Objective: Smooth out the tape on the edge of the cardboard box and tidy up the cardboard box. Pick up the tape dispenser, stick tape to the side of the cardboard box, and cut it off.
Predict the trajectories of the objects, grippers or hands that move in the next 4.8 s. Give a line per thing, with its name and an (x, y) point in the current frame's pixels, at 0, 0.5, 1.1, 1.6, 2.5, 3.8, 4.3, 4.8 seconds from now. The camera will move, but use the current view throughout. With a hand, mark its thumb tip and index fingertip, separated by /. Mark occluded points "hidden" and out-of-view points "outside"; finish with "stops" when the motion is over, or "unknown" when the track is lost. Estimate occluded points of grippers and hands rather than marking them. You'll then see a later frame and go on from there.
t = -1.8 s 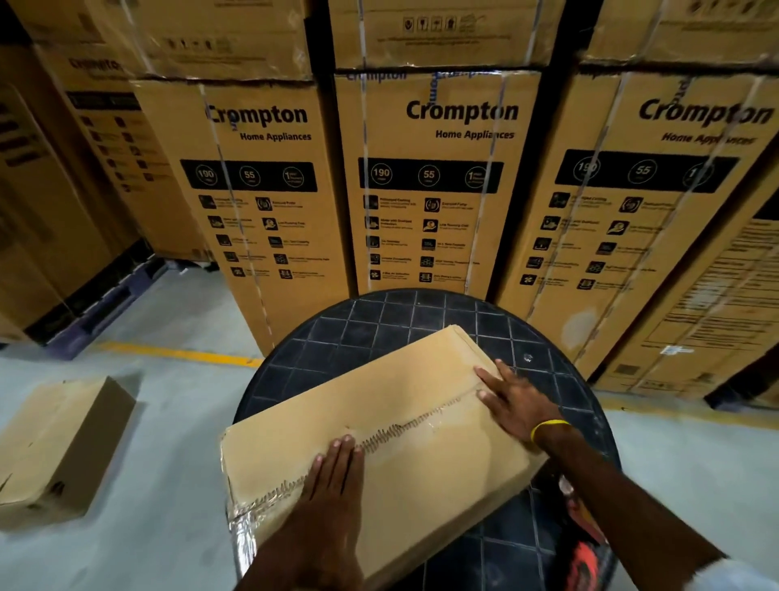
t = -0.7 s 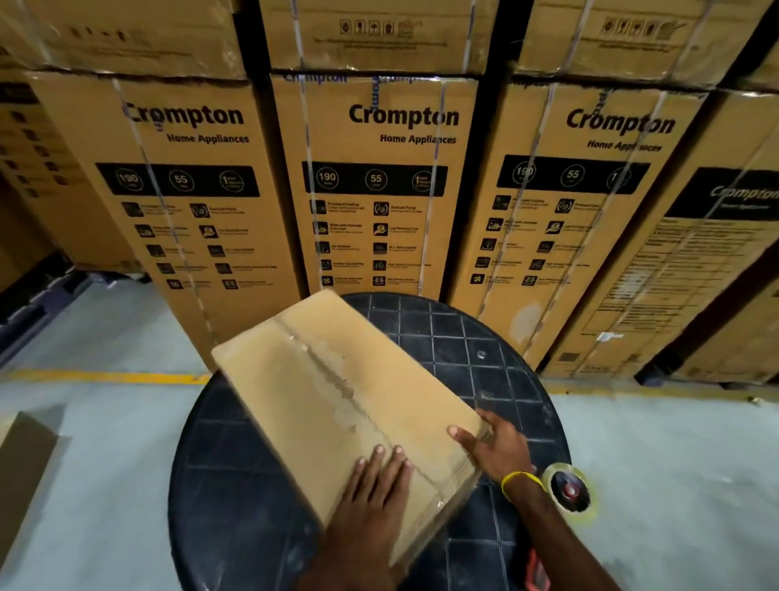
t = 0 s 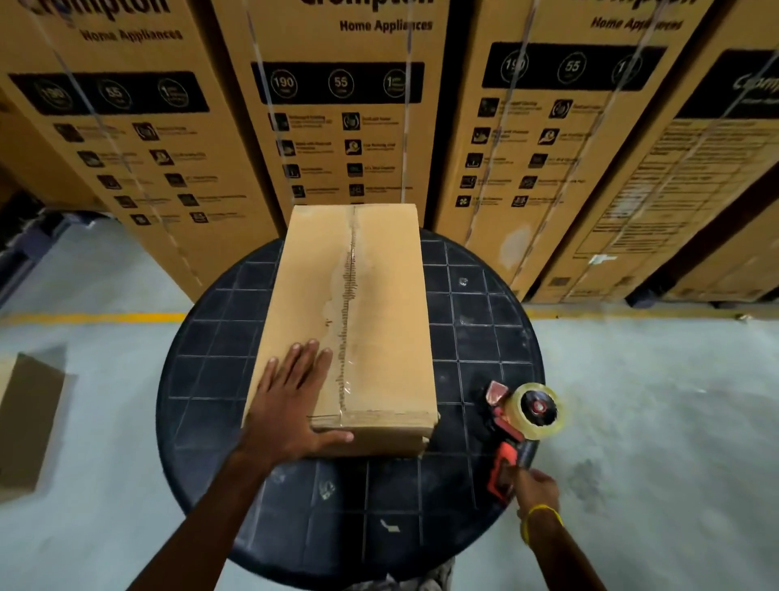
red tape dispenser with clear tape roll: (521, 424) (531, 406) (471, 365) (393, 390) (315, 413) (364, 394) (450, 396) (506, 393)
left hand: (354, 435)/(325, 354) (356, 434)/(325, 350) (371, 329)/(388, 354) (339, 386)/(337, 390) (221, 404)/(222, 409) (314, 444)/(297, 390) (301, 432)/(323, 405) (291, 434)/(320, 401)
right hand: (498, 462)/(501, 480) (498, 423)/(494, 425) (460, 419)/(462, 415) (388, 442)/(399, 400) (353, 439)/(343, 397) (389, 426)/(390, 411) (474, 428)/(459, 404) (540, 422)/(511, 409)

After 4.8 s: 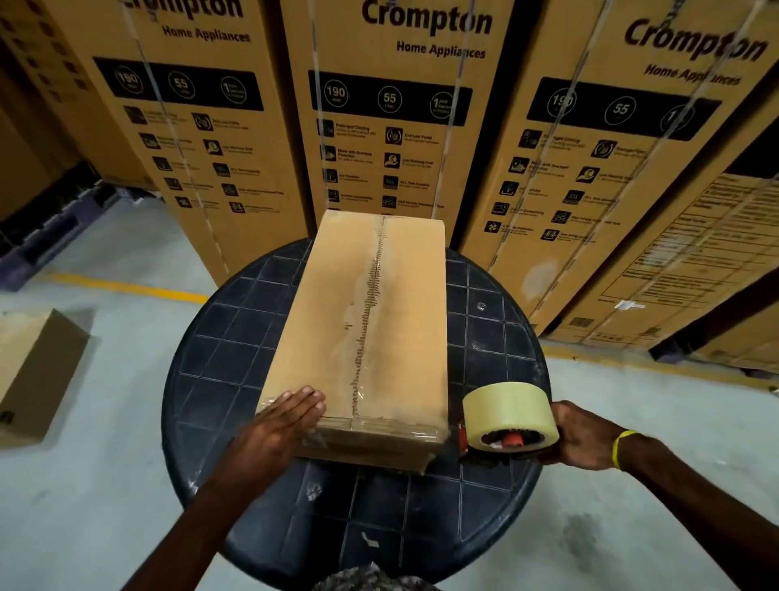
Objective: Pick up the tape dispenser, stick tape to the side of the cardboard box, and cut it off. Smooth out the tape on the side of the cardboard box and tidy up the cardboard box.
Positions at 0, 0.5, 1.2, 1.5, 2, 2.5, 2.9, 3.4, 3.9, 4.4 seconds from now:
red tape dispenser with clear tape roll: (508, 424) (486, 461) (513, 457) stops
left hand: (288, 427)/(320, 400) (300, 421)/(316, 402) (319, 441)/(323, 405) (405, 462)/(413, 426) (409, 449)/(410, 439) (406, 456)/(410, 432) (399, 473)/(412, 437) (425, 451)/(418, 425) (418, 445)/(407, 414) (396, 469)/(406, 426)
right hand: (538, 460)/(510, 441) (520, 477)/(519, 468) (478, 483)/(484, 497) (465, 494)/(486, 440) (423, 487)/(442, 443) (467, 471)/(452, 447) (436, 443)/(428, 457) (428, 446)/(421, 464) (427, 440)/(435, 473) (415, 457)/(451, 386)

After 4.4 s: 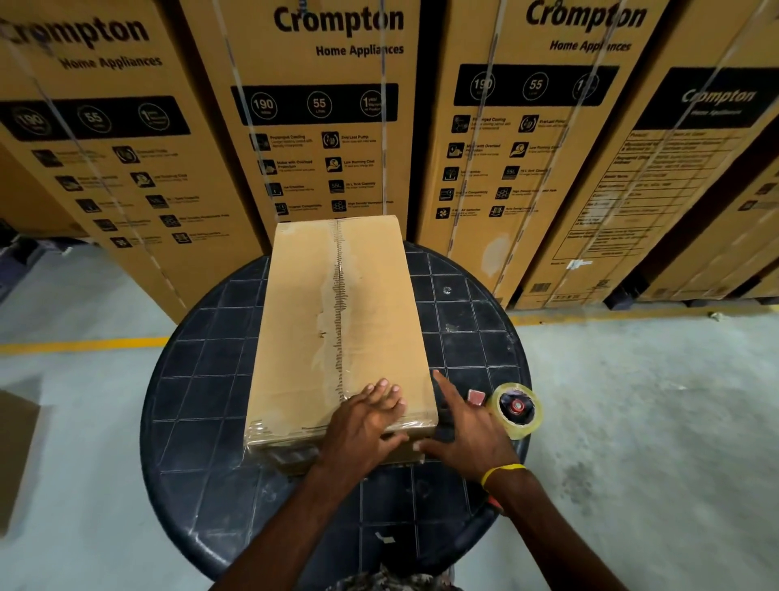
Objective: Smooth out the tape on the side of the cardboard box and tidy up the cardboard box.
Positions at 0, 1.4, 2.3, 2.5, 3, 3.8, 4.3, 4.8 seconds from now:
taped brown cardboard box: (341, 341) (341, 341) (341, 341) (341, 341) (341, 341) (341, 341) (339, 345) (286, 373)
left hand: (398, 462)/(398, 418) (226, 443)/(249, 452) (264, 434)/(272, 458) (264, 442)/(269, 459) (261, 447)/(261, 472) (252, 441)/(254, 445) (264, 444)/(247, 438) (271, 481)/(244, 417)
right hand: (413, 445)/(433, 370) (375, 456)/(342, 397) (367, 455)/(338, 396) (368, 457)/(339, 397) (362, 458)/(339, 397) (327, 438)/(322, 429) (425, 420)/(418, 414) (251, 457)/(244, 451)

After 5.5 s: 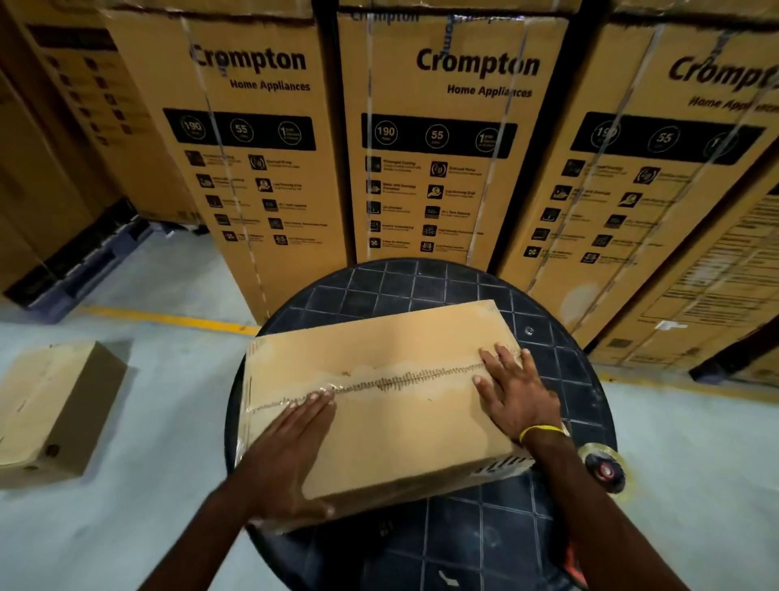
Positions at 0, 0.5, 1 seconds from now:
taped brown cardboard box: (387, 405) (408, 392) (410, 393)
left hand: (342, 513)/(333, 403) (265, 386)/(263, 403) (266, 397)/(279, 416)
right hand: (479, 379)/(485, 351) (508, 390)/(545, 375) (537, 420)/(551, 436)

